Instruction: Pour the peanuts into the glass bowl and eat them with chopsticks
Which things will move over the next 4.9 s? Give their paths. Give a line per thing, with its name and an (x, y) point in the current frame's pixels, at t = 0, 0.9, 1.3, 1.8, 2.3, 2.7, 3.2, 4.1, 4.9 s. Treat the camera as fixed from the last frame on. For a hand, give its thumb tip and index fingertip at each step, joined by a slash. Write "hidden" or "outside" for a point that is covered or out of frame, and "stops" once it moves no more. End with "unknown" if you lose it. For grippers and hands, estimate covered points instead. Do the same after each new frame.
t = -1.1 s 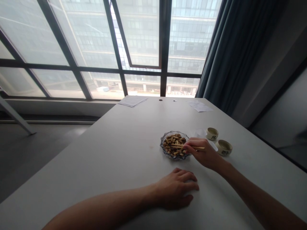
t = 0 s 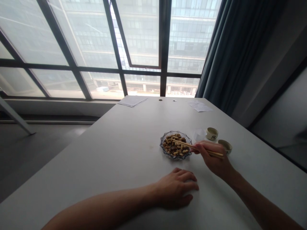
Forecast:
pair of wooden chopsticks: (197, 148) (272, 167) (204, 146) (189, 147) (189, 144) (188, 145) (221, 143) (277, 171) (270, 185)
small dark raisin: hidden hidden hidden hidden hidden hidden (183, 135) (224, 160) (224, 160)
right hand: (196, 145)/(192, 152) (274, 158)/(263, 161) (205, 142)/(200, 146) (187, 140)/(185, 145) (186, 138)/(184, 145) (185, 140)/(183, 147) (221, 134)/(215, 139) (282, 163)/(274, 167) (268, 178)/(266, 179)

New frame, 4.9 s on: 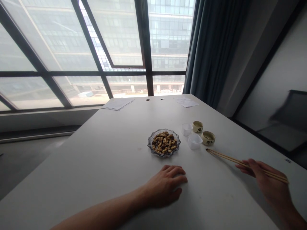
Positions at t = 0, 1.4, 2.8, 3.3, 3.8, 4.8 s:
pair of wooden chopsticks: (247, 166) (254, 169) (249, 166) (250, 169) (249, 169) (250, 173)
right hand: (245, 160)/(244, 162) (256, 164)/(254, 166) (251, 162)/(251, 165) (250, 165)/(249, 166) (251, 165)/(249, 167) (249, 171)/(247, 170)

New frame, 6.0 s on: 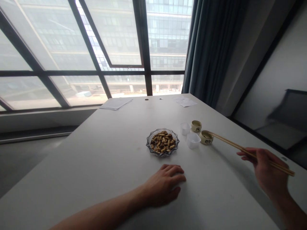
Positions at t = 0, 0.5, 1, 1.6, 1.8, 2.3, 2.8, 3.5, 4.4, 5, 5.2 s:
pair of wooden chopsticks: (250, 154) (181, 138) (174, 137) (194, 131) (221, 132) (187, 143) (182, 145) (189, 145) (245, 145) (246, 147) (244, 148)
small dark raisin: hidden hidden hidden hidden hidden hidden hidden (161, 138) (207, 131) hidden hidden
right hand: (254, 147)/(246, 151) (179, 135)/(176, 139) (173, 134)/(171, 137) (196, 124)/(191, 129) (227, 123)/(220, 129) (189, 136)/(184, 142) (182, 139)/(179, 144) (189, 140)/(185, 143) (242, 139)/(236, 141) (242, 139)/(239, 143) (241, 140)/(238, 143)

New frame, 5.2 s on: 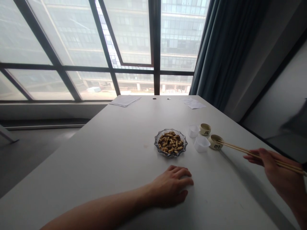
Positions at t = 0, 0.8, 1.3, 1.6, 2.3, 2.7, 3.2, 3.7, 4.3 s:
pair of wooden chopsticks: (260, 157) (213, 148) (188, 146) (187, 147) (196, 143) (256, 145) (258, 158) (225, 150) (185, 144)
small dark raisin: hidden hidden hidden hidden (166, 135) (214, 126) hidden hidden hidden
right hand: (257, 148)/(254, 151) (212, 143)/(207, 145) (185, 143)/(183, 150) (183, 142)/(183, 149) (197, 138)/(192, 142) (266, 138)/(252, 143) (258, 149)/(251, 153) (224, 144)/(218, 146) (181, 139)/(181, 147)

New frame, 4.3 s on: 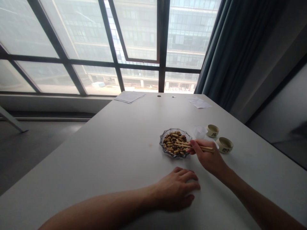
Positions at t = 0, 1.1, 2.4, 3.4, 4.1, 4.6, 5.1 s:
pair of wooden chopsticks: (194, 146) (205, 151) (225, 150) (195, 140) (192, 141) (200, 139) (282, 147)
right hand: (190, 140)/(189, 149) (207, 147)/(201, 152) (221, 140)/(215, 147) (190, 135)/(191, 144) (188, 136)/(185, 142) (199, 131)/(194, 137) (295, 139)/(279, 145)

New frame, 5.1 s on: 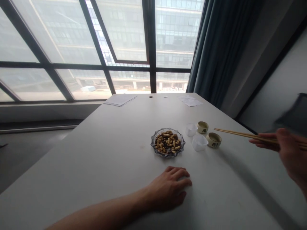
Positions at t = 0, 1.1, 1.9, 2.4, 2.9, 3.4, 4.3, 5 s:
pair of wooden chopsticks: (261, 138) (262, 147) (188, 149) (191, 151) (199, 151) (191, 150) (247, 148) (231, 148)
right hand: (270, 129)/(258, 136) (266, 137)/(256, 143) (186, 146)/(183, 154) (191, 147)/(186, 152) (199, 147)/(195, 151) (191, 144)/(186, 152) (249, 140)/(237, 144) (230, 139)/(222, 143)

